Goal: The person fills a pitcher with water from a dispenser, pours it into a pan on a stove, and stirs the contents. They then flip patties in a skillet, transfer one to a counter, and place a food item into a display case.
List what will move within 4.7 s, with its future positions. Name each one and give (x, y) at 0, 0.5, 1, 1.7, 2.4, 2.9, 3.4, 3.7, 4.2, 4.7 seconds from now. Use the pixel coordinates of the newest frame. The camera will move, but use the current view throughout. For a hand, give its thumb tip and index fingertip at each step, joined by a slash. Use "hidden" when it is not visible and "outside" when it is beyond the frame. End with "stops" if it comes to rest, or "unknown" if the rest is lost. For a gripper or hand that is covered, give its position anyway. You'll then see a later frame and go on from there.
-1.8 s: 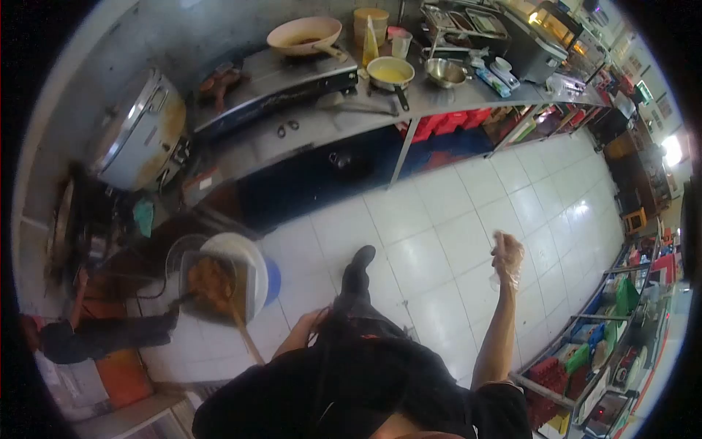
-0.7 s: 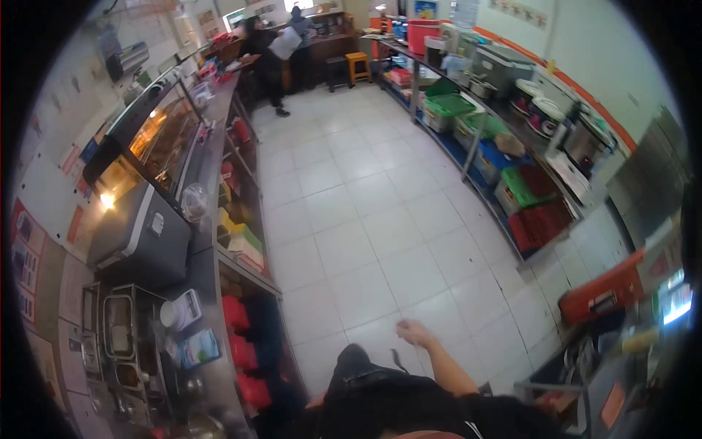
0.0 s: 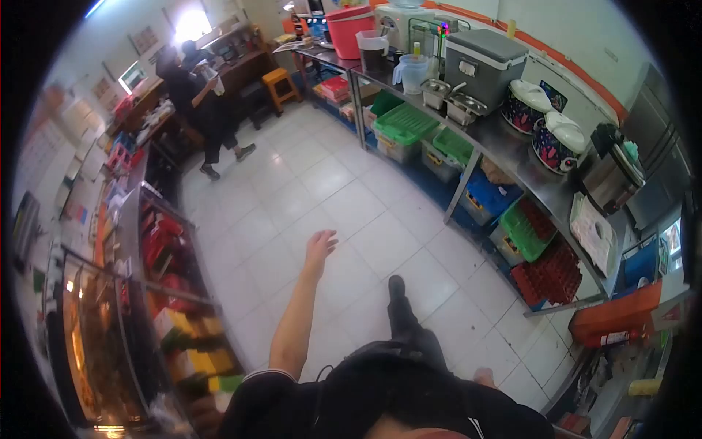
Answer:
clear plastic measuring pitcher: (414, 72) (414, 72) (422, 67) (411, 54) (397, 36) (415, 46) (422, 50) (412, 44) (391, 41) (395, 43)
large plastic pitcher of foamy tea with tongs: (373, 50) (373, 50) (373, 50) (373, 50) (378, 55) (373, 49) (365, 45) (363, 45) stops
left hand: (328, 231)/(333, 231) (377, 83)/(379, 85) (398, 76)/(400, 77) (361, 36)/(357, 39) (387, 43)/(388, 42) (376, 40)/(378, 45) (356, 37)/(354, 45) (349, 39)/(348, 45) (340, 40)/(340, 43) (342, 39)/(344, 41)
right hand: (471, 378)/(475, 376) (397, 74)/(400, 77) (403, 58)/(407, 58) (395, 39)/(403, 42) (380, 24)/(380, 27) (400, 32)/(397, 35) (404, 35)/(408, 41) (387, 34)/(399, 33) (380, 24)/(382, 30) (386, 32)/(392, 40)

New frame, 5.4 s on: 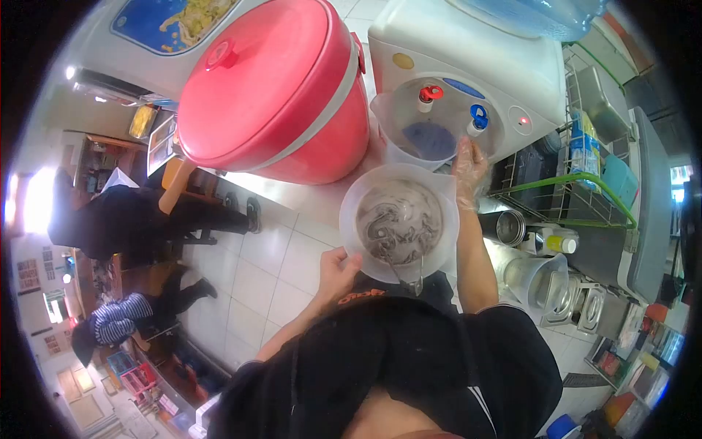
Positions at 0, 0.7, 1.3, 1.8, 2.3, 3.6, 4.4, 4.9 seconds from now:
large plastic pitcher of foamy tea with tongs: (399, 223) (432, 231) stops
red dispenser tap lever: (431, 93) (431, 93) (433, 84) (420, 94) stops
left hand: (359, 253)/(364, 250) (368, 226)/(367, 217) (446, 91)/(434, 90) (413, 90)/(402, 99) (392, 130)/(374, 114) (383, 136)/(366, 113) (383, 137)/(366, 114) (378, 139)/(361, 117)
right hand: (461, 134)/(455, 142) (466, 137)/(463, 146) (465, 135)/(461, 140) (465, 136)/(462, 143) (469, 138)/(465, 143) (462, 146)/(461, 151) (462, 146)/(460, 151) (447, 152)/(453, 157)

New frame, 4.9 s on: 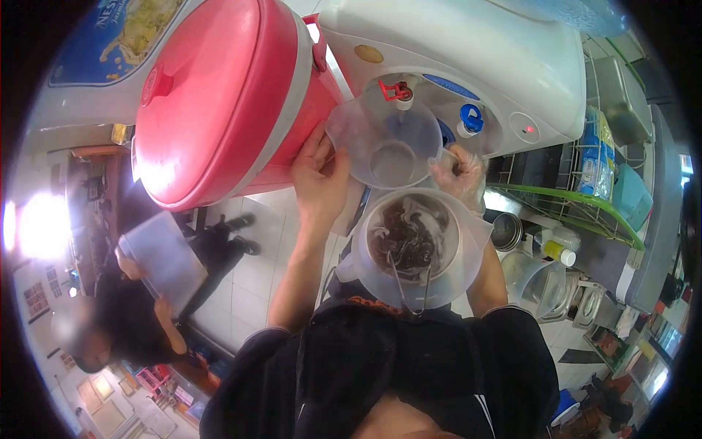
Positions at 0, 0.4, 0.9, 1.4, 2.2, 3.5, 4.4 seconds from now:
clear plastic measuring pitcher: (387, 139) (376, 147) (400, 141) (402, 142) (401, 142) (411, 143) (486, 156)
left hand: (347, 150)/(328, 123) (348, 157)/(325, 135) (393, 127)/(376, 105) (394, 119)/(384, 95) (401, 108)/(390, 94) (389, 104)/(374, 101) unknown
right hand: (432, 160)/(439, 163) (426, 169)/(435, 172) (439, 171)/(448, 177) (436, 162)/(444, 168) (433, 166)/(444, 173) (435, 165)/(450, 176) (439, 153)/(438, 165)

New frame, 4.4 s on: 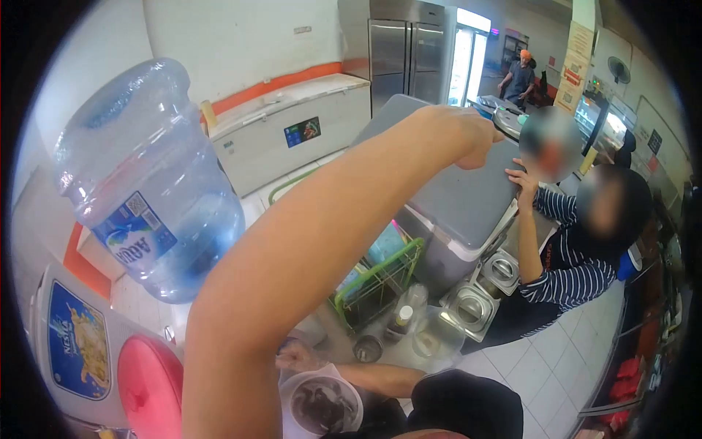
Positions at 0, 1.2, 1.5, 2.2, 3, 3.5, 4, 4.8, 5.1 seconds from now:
clear plastic measuring pitcher: (302, 335) (253, 371) (253, 374) (267, 366) stops
left hand: (469, 144)/(498, 133) (232, 396)/(231, 396) (235, 384)/(226, 380) (228, 364)/(222, 362) (231, 359)/(229, 360) stops

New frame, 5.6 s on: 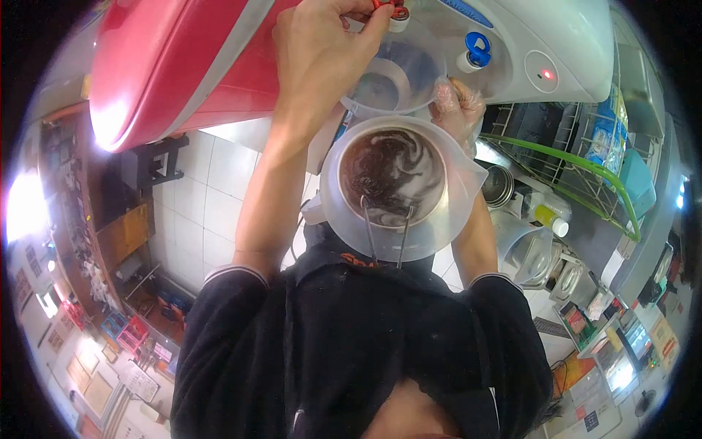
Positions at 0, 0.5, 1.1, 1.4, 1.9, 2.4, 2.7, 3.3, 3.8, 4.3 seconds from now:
clear plastic measuring pitcher: (395, 72) (394, 73) (394, 72) (392, 73) (393, 72) (392, 72) (392, 71) (402, 75) (380, 68) (403, 95)
large plastic pitcher of foamy tea with tongs: (396, 184) (396, 184) (396, 184) (396, 184) (396, 184) (396, 184) (396, 184) (396, 184) (396, 184) (380, 209)
red dispenser tap lever: (387, 8) (387, 7) (386, 6) (386, 6) (387, 5) (386, 5) (386, 4) outside stops
left hand: (390, 2)/(383, 2) (392, 2)/(386, 4) (390, 3)/(384, 4) (390, 1)/(388, 2) outside (391, 3)/(386, 2) outside outside (346, 190)/(333, 188) (313, 203)/(311, 208)
right hand: (436, 82)/(430, 93) (433, 84)/(431, 81) (435, 85)/(434, 102) (433, 86)/(433, 100) (434, 83)/(434, 100) (439, 84)/(434, 85) (436, 86)/(432, 86) (433, 86)/(436, 101) (433, 85)/(436, 99) (435, 128)/(447, 146)

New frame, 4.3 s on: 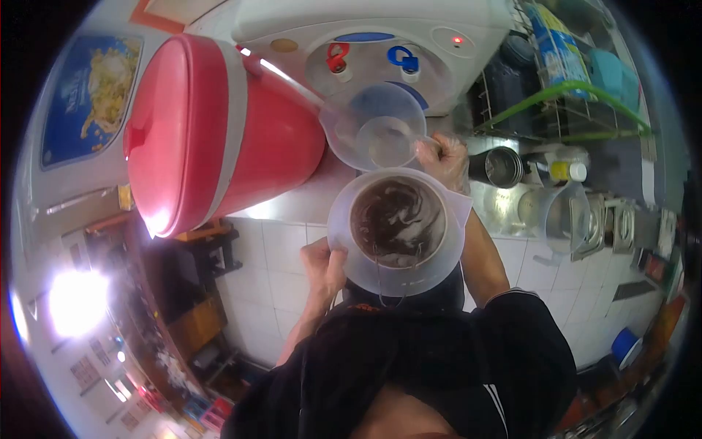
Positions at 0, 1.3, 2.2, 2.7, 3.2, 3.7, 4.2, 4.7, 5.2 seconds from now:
clear plastic measuring pitcher: (376, 127) (565, 398) (596, 424) (598, 438) outside stops
large plastic pitcher of foamy tea with tongs: (398, 230) (419, 145) hidden hidden hidden hidden hidden hidden hidden
left hand: (340, 244)/(342, 250) (410, 198)/(403, 195) (630, 322)/(630, 319) (625, 344)/(624, 342) (616, 407)/(616, 406) (608, 414)/(607, 414) stops
right hand: (414, 141)/(434, 152) (545, 423)/(535, 424) (588, 431)/(585, 431) outside outside outside stops

